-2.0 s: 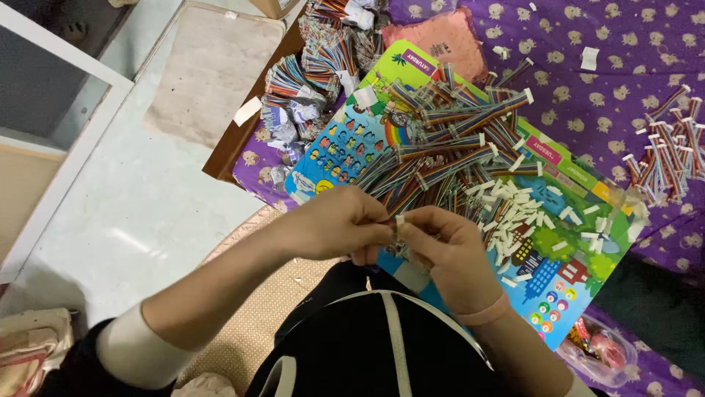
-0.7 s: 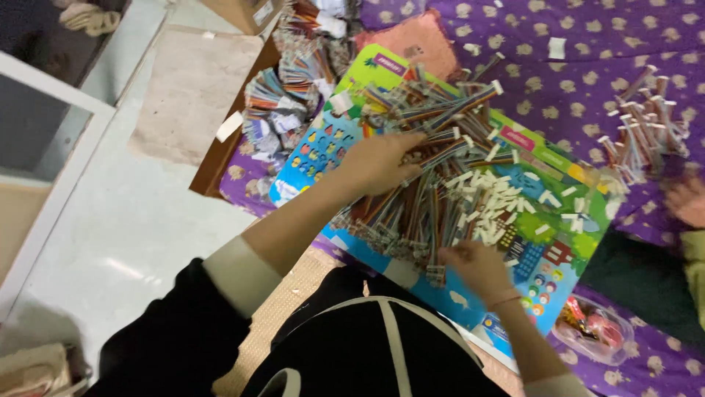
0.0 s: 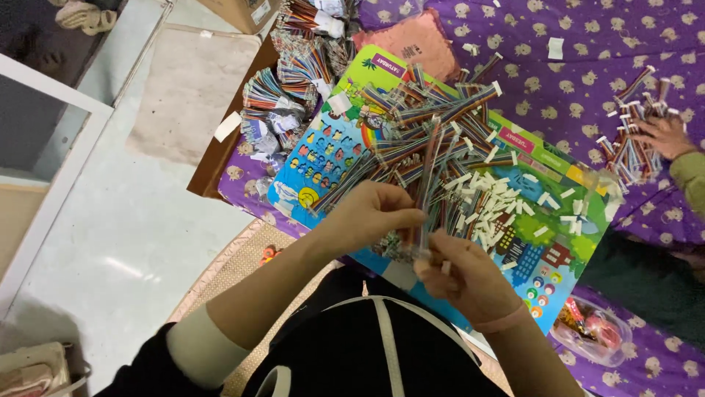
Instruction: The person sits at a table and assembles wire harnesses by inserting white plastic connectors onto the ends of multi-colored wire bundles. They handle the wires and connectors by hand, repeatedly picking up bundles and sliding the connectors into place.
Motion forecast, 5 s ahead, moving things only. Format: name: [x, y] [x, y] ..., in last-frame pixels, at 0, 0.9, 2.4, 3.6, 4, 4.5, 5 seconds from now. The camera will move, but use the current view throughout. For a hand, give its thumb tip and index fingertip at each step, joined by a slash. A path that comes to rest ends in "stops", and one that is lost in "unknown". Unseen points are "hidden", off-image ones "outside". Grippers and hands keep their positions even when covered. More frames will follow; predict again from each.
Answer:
multicolored wire bundle: [425, 190] [360, 190] [323, 237] [305, 244] [306, 244] stops
white plastic connector: hidden hidden [384, 208] [386, 219] stops
left hand: [427, 215]/[407, 235] [358, 132]/[371, 130] [360, 224]/[362, 227] [353, 237]/[357, 238] [356, 237]/[359, 239] [356, 237]/[360, 241] [361, 235]/[364, 240]
right hand: [437, 233]/[422, 255] [379, 256]/[372, 261] [375, 201]/[363, 187] [382, 223]/[369, 212] [386, 222]/[372, 213] [389, 225]/[375, 217] [387, 224]/[377, 219]

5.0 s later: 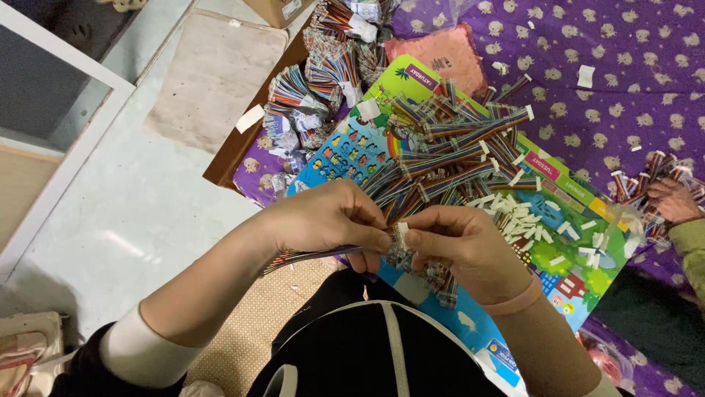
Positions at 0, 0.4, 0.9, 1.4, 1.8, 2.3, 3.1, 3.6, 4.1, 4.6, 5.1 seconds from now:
multicolored wire bundle: [334, 250] [335, 260] [374, 247] [381, 239] [396, 215] [400, 224] [489, 178] stops
white plastic connector: [402, 233] [400, 230] [400, 238] [401, 232] [412, 212] [412, 223] [517, 165] [479, 172] stops
handful of white connectors: hidden hidden hidden hidden hidden hidden hidden [535, 230] [554, 251] [465, 275] hidden
left hand: [391, 245]/[391, 250] [392, 245]/[389, 255] [389, 245]/[383, 267] [392, 239]/[382, 257] [397, 222]/[388, 236] [400, 229]/[395, 251] [429, 203]/[435, 175] [421, 230]/[421, 222] [426, 249]/[430, 242] [461, 236]/[456, 230] [437, 191]/[453, 222]
right hand: [412, 236]/[402, 229] [405, 233]/[396, 228] [404, 238]/[395, 234] [402, 233]/[393, 230] [414, 219]/[406, 213] [411, 224]/[405, 222] [565, 217]/[594, 207] [514, 219]/[520, 229] [568, 223]/[563, 233] [453, 235]/[453, 272] [455, 281]/[474, 303]

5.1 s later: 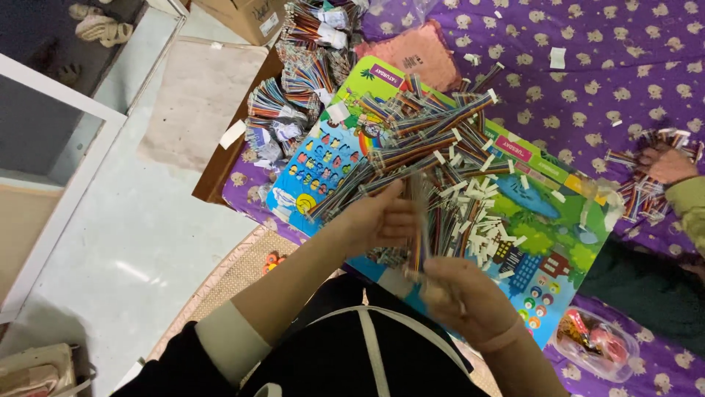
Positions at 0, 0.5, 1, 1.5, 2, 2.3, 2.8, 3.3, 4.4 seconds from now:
multicolored wire bundle: [419, 224] [423, 186] [381, 182] [362, 242] [352, 243] [348, 243] [350, 230] [348, 236] [332, 231]
white plastic connector: hidden hidden hidden hidden hidden hidden hidden [422, 225] [404, 214]
handful of white connectors: hidden hidden hidden hidden hidden [420, 234] [419, 228] [424, 222] [450, 236]
left hand: [399, 181]/[422, 210] [428, 238]/[434, 239] [389, 169]/[399, 175] [403, 202]/[403, 212] [386, 199]/[391, 209] [386, 207]/[388, 213] [378, 198]/[383, 199] [386, 210]/[396, 218] [379, 229]/[381, 232]
right hand: [425, 267]/[444, 286] [414, 252]/[413, 266] [397, 238]/[395, 254] [403, 174]/[392, 183] [398, 169]/[398, 213] [395, 176]/[401, 213] [413, 173]/[387, 177] [408, 190]/[389, 179] [412, 206]/[392, 200]

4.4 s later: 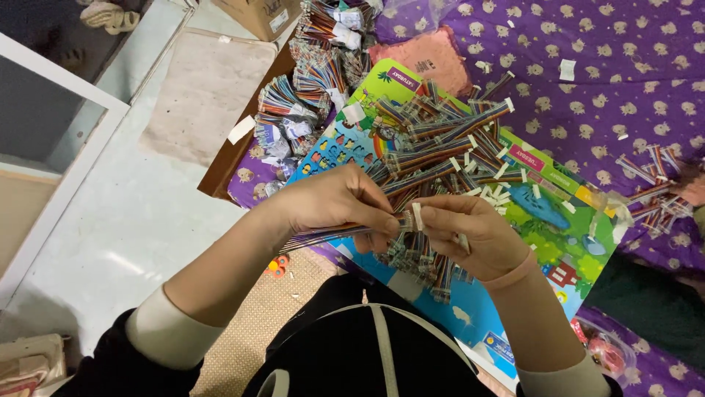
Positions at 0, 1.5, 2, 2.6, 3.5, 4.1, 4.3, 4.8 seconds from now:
multicolored wire bundle: [347, 230] [344, 235] [346, 239] [378, 227] [373, 241] [426, 149] [408, 136] [408, 136]
multicolored wire bundle: hidden hidden hidden hidden hidden [451, 252] [448, 248] [460, 233]
white plastic connector: [418, 216] [414, 223] [413, 219] [420, 219] [422, 228] [470, 142] [453, 143] [453, 143]
handful of white connectors: [463, 240] hidden [449, 226] [450, 230] [445, 237] hidden hidden hidden
left hand: [396, 230]/[397, 233] [399, 234]/[400, 237] [396, 233]/[398, 242] [398, 237]/[395, 255] [403, 235]/[399, 254] [434, 158]/[445, 137] [437, 186]/[446, 159] [454, 253]/[455, 255]
right hand: [426, 209]/[406, 202] [419, 224]/[406, 218] [415, 223]/[407, 220] [420, 227]/[412, 225] [416, 234]/[409, 229] [485, 235]/[480, 264] [436, 283]/[451, 283] [459, 255]/[453, 259]

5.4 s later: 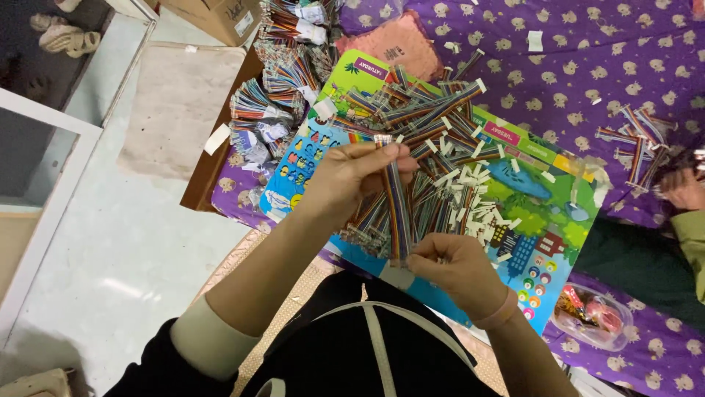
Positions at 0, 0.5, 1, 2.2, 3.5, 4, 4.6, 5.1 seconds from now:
multicolored wire bundle: [394, 201] [379, 245] [376, 229] [366, 244] [354, 243] [351, 246] [350, 243] [353, 235]
left hand: [398, 147]/[408, 154] [429, 214]/[428, 222] [420, 205]/[426, 211] [407, 217]/[414, 220] [396, 232]/[404, 233] [393, 239]/[397, 241] [389, 237]/[397, 237] [392, 229]/[397, 236]
right hand: [406, 256]/[410, 264] [436, 192]/[420, 193] [435, 187]/[419, 185] [417, 190]/[399, 204] [414, 232]/[404, 226] [419, 226]/[404, 217] [421, 228]/[404, 216] [424, 225]/[410, 216]

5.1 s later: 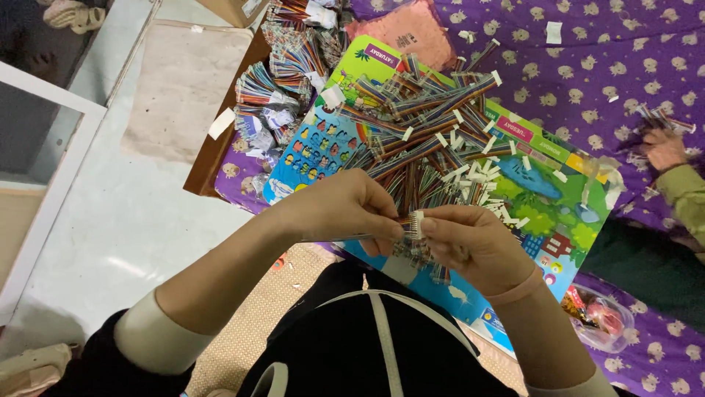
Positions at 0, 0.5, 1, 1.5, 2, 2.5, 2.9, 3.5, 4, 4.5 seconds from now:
multicolored wire bundle: [358, 234] [376, 231] [354, 243] [349, 250] [349, 252] [355, 249] [386, 228] [382, 233] [415, 117] [399, 123]
white plastic connector: [416, 224] [414, 226] [414, 235] [410, 240] [406, 233] [403, 237] [414, 222] [409, 224] [447, 106] [441, 109]
left hand: [398, 231]/[403, 237] [399, 234]/[400, 241] [397, 242]/[405, 243] [395, 246]/[404, 248] [398, 245]/[401, 251] [393, 248]/[391, 263] [403, 231]/[401, 246] [389, 219]/[395, 235] [442, 149]/[449, 117] [445, 234]/[448, 245]
right hand: [431, 226]/[417, 216] [423, 228]/[410, 221] [421, 234]/[409, 233] [417, 239]/[406, 239] [414, 238]/[405, 234] [405, 238]/[400, 234] [420, 231]/[411, 225] [415, 228]/[407, 223] [447, 262]/[460, 267] [466, 251]/[479, 272]

